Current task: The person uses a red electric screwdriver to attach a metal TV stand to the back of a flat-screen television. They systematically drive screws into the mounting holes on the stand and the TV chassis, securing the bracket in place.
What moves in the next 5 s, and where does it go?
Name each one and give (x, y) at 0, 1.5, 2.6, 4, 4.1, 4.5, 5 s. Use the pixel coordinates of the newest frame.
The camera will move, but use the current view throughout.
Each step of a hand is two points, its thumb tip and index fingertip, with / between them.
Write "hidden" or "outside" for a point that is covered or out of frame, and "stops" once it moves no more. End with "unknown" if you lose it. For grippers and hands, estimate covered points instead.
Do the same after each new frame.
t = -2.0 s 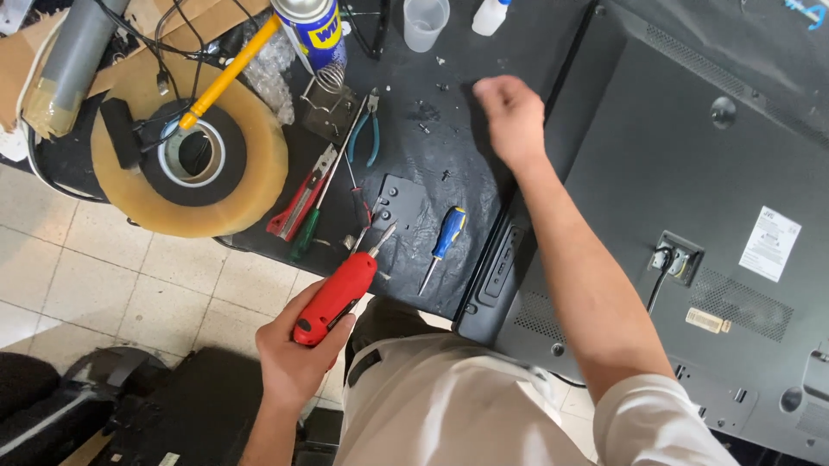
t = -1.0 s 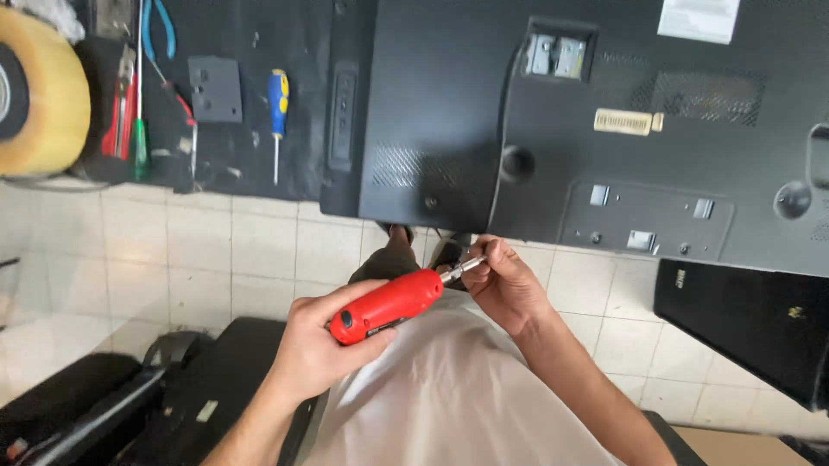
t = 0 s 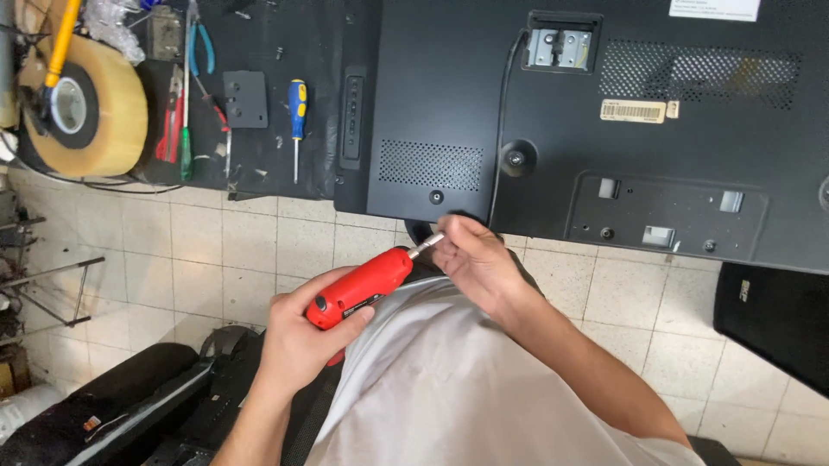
red electric screwdriver: (361, 287) (421, 204) (423, 200) (401, 211) (384, 218) (467, 283) (479, 244)
small black screw: (444, 234) (458, 195) (469, 205) hidden hidden (465, 204) hidden
left hand: (368, 312)/(358, 274) (408, 232)/(389, 219) (427, 236)/(398, 212) (420, 218)/(368, 243) (396, 229)/(372, 265) (472, 308)/(465, 271) (480, 268)/(481, 240)
right hand: (450, 223)/(442, 225) (451, 251)/(427, 230) (601, 276)/(571, 256) (580, 287)/(571, 267) (581, 290)/(571, 267) (592, 265)/(570, 257) (580, 255)/(563, 251)

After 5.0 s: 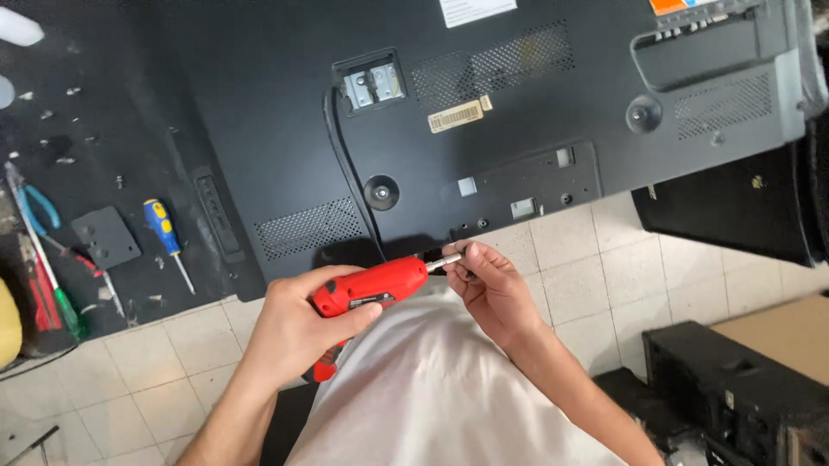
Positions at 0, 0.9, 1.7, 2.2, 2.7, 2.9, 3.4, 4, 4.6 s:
red electric screwdriver: (369, 287) (569, 209) (753, 156) (787, 137) (791, 135) (806, 132) (808, 131) (805, 130) (760, 148)
small black screw: (464, 255) (578, 185) (710, 141) hidden hidden hidden hidden hidden (712, 141)
left hand: (377, 309)/(372, 281) (586, 228)/(559, 200) (756, 176)/(742, 151) (781, 153)/(761, 141) (793, 157)/(756, 143) (808, 152)/(771, 141) (807, 151)/(772, 140) (812, 148)/(768, 141) (790, 161)/(730, 140)
right hand: (470, 249)/(456, 250) (627, 162)/(605, 170) (694, 155)/(670, 145) (696, 156)/(683, 145) (729, 167)/(694, 164) (709, 170)/(681, 173) (698, 181)/(689, 188) (704, 185)/(696, 186) (699, 179)/(681, 170)

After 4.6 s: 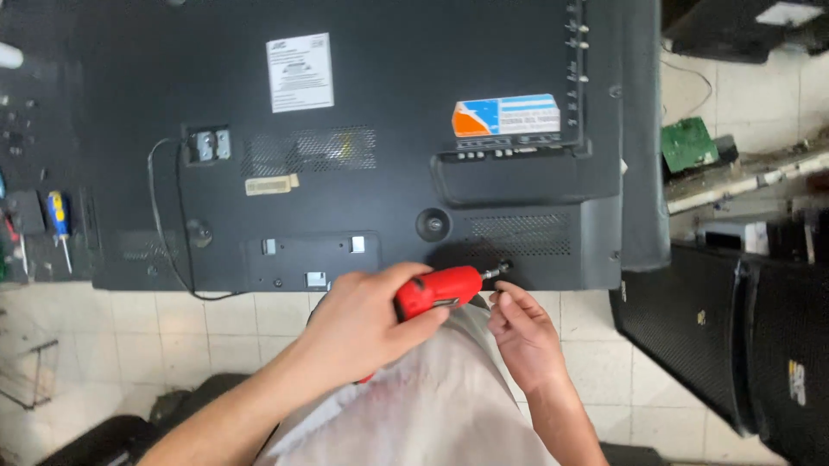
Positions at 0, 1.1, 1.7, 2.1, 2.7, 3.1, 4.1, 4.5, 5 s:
red electric screwdriver: (438, 290) (231, 284) (122, 265) (119, 269) (104, 326) (33, 327) outside outside outside
dark square cover plate: (25, 212) (25, 212) (25, 212) (25, 212) (25, 212) (25, 212) (25, 212) (27, 210) (11, 197)
small black screw: (504, 267) (504, 267) (534, 272) hidden hidden hidden hidden hidden hidden
left hand: (440, 312)/(431, 273) (227, 303)/(243, 273) (135, 287)/(164, 262) (135, 297)/(148, 263) (127, 349)/(133, 315) (69, 337)/(89, 308) outside (14, 301)/outside (27, 316)/(10, 289)
right hand: (505, 299)/(498, 284) (404, 278)/(405, 273) (549, 271)/(546, 264) (316, 215)/(312, 220) (247, 257)/(248, 252) (198, 241)/(200, 240) (55, 152)/(53, 147) (5, 201)/(11, 170) (22, 228)/outside

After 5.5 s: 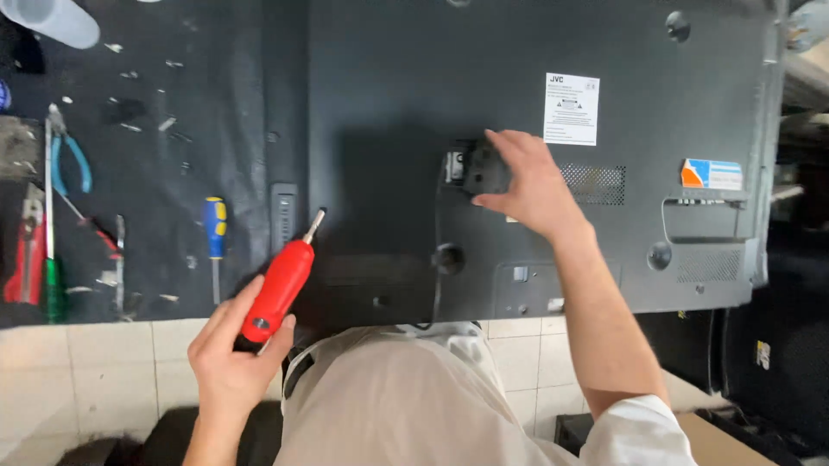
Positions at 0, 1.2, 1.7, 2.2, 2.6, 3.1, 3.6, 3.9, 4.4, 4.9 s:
red electric screwdriver: (278, 291) (351, 277) (357, 265) (339, 276) (366, 239) stops
dark square cover plate: (487, 168) (467, 167) (477, 158) (476, 134) (468, 154) (466, 163) stops
black power cord: (438, 239) (438, 239) (438, 239) (438, 239) (446, 254) (448, 244) stops
left hand: (286, 316)/(260, 280) (390, 293)/(354, 268) (390, 281)/(363, 256) (443, 211)/(422, 180) (464, 197)/(462, 190) (444, 173)/(446, 158) (444, 178)/(442, 150) (439, 178)/(435, 144) stops
right hand: (478, 202)/(489, 133) (463, 198)/(475, 143) (493, 181)/(479, 133) (484, 157)/(481, 112) (480, 179)/(467, 136) (471, 189)/(461, 159) (476, 179)/(477, 153) stops

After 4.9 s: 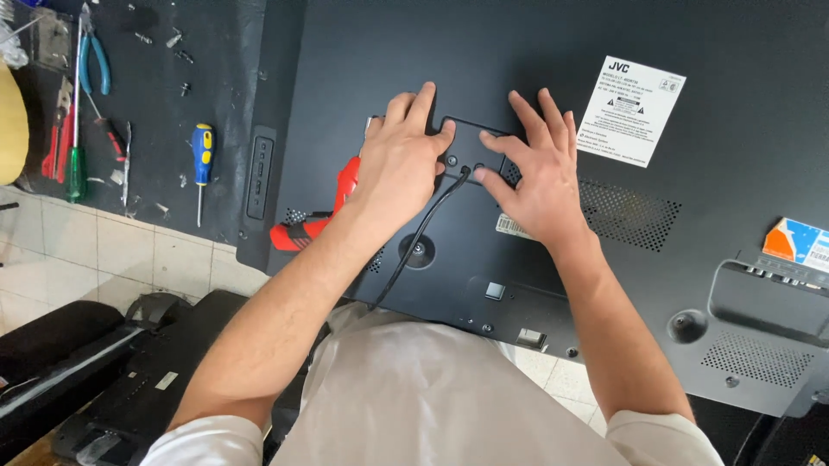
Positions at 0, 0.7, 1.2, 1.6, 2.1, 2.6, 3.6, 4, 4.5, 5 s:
blue and yellow screwdriver: (202, 164) (202, 164) (202, 164) (202, 164) (202, 164) (202, 164) (121, 195) (72, 180) (270, 211) (192, 121)
black power cord: (417, 237) (458, 189) (424, 222) stops
left hand: (435, 161)/(447, 128) (461, 193)/(462, 179) (421, 184)/(443, 157) (424, 193)/(445, 160) (426, 181)/(444, 156) (277, 160)/(279, 141) (137, 207)/(137, 200) (91, 194)/(104, 175) (304, 225)/(273, 195) (200, 138)/(182, 130)
right hand: (476, 169)/(482, 141) (475, 170)/(482, 142) (477, 173)/(482, 143) (481, 181)/(479, 140) (485, 179)/(480, 136) (507, 158)/(518, 113) (220, 62)/(217, 55) (326, 46)/(323, 38) (446, 204)/(436, 196) (504, 199)/(486, 195)

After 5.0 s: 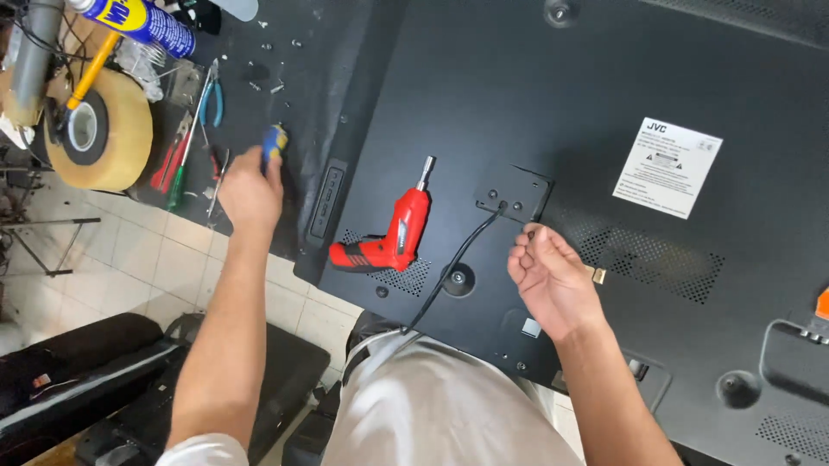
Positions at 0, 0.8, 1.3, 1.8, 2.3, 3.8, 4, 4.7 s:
red electric screwdriver: (399, 233) (396, 233) (386, 265) (271, 219) (190, 245) (190, 232) (195, 237) (157, 210)
blue and yellow screwdriver: (272, 146) (274, 168) stops
left hand: (276, 160)/(262, 153) (423, 252)/(393, 216) (412, 287)/(397, 241) (292, 229)/(285, 205) (236, 278)/(237, 230) (218, 243)/(249, 246) (216, 243)/(251, 253) (173, 209)/(216, 227)
right hand: (542, 231)/(525, 226) (551, 225)/(532, 220) (555, 242)/(539, 242) (518, 222)/(497, 237) (318, 91)/(321, 99) (289, 182)/(291, 175) (286, 189)/(295, 185) (305, 213)/(311, 202)

